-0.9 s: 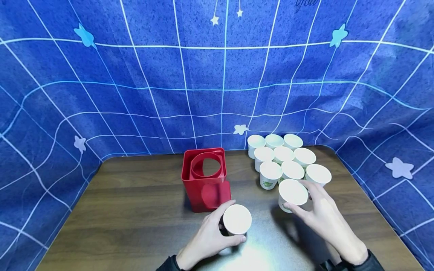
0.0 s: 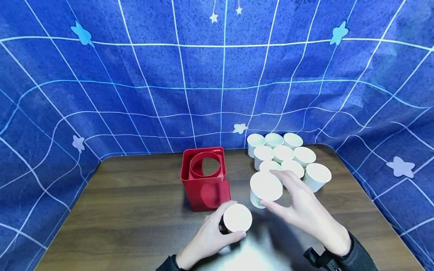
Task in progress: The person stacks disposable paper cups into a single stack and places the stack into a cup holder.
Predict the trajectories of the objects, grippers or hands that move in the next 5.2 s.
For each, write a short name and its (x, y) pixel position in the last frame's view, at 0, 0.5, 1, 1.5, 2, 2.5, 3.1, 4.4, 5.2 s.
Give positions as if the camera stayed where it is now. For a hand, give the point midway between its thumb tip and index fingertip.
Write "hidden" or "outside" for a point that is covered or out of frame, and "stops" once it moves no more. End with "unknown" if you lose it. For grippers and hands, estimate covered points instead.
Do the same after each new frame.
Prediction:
white paper cup with green logo: (265, 189) (251, 196) (240, 212) (238, 217) stops
right hand: (261, 187) (246, 197) (235, 213) (233, 220) (233, 219) (234, 219) (235, 218) (255, 197) (321, 158)

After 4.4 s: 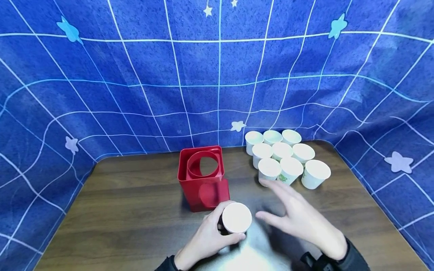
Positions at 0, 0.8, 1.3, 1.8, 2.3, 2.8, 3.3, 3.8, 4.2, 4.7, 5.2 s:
white paper cup: (236, 221) (235, 222) (235, 222) (236, 222) (235, 221) (235, 221) (234, 220) (235, 222) (235, 222) (235, 222) (239, 229)
white paper cup with green logo: (237, 218) (237, 219) (236, 219) (236, 219) (236, 218) (236, 218) (235, 217) (236, 218) (236, 218) (236, 218) (240, 226)
white paper cup with green logo: (315, 174) (315, 174) (315, 174) (315, 174) (315, 174) (314, 174) (315, 175) (321, 174) (331, 167) (319, 168) (290, 184)
right hand: (254, 197) (321, 155) (327, 154) (320, 160) (313, 165) (311, 168) (311, 170) (318, 167) (330, 160) (319, 161) (288, 179)

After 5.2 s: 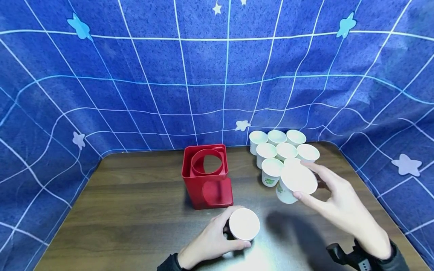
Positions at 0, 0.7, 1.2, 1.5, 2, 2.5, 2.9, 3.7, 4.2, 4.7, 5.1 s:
white paper cup with green logo: (296, 183) (253, 211) (245, 219) (245, 222) stops
right hand: (294, 178) (252, 207) (242, 218) (240, 222) (238, 225) (238, 226) (241, 223) (283, 181) (304, 161) (304, 164) (296, 168)

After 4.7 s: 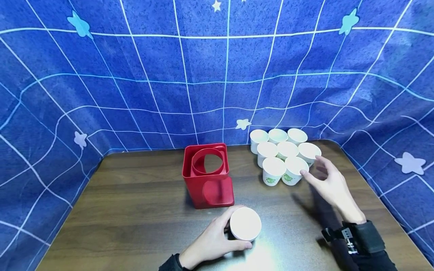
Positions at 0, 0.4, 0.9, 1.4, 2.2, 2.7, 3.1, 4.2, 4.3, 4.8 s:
white paper cup with green logo: (294, 170) (294, 170) (294, 169) (295, 169) (302, 160) (291, 163) (271, 178) (243, 210) stops
right hand: (305, 164) (297, 168) (295, 168) (294, 170) (302, 163) (291, 167) (272, 181) (244, 214) (244, 215) (242, 218)

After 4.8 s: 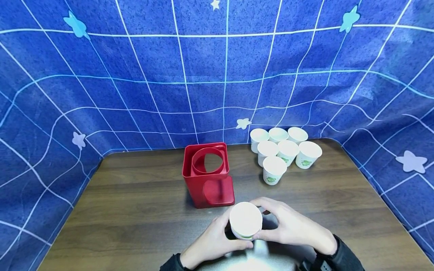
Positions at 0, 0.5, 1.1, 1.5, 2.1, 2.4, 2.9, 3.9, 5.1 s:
white paper cup with green logo: (273, 170) (273, 170) (273, 170) (273, 170) (273, 170) (273, 170) (273, 170) (273, 170) (274, 180)
right hand: (244, 221) (245, 221) (243, 220) (248, 216) (264, 198) (272, 182) (279, 159) (279, 156) (269, 168)

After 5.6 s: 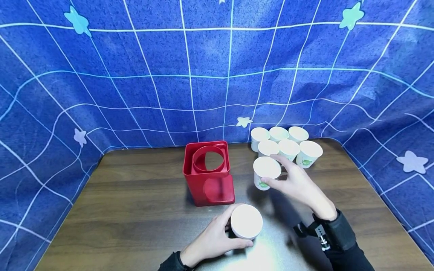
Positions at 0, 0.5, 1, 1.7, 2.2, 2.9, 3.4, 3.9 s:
white paper cup with green logo: (266, 172) (261, 181) (251, 196) (246, 210) (246, 217) stops
right hand: (261, 168) (259, 175) (248, 193) (243, 209) (239, 219) (241, 224) (241, 223) (248, 200)

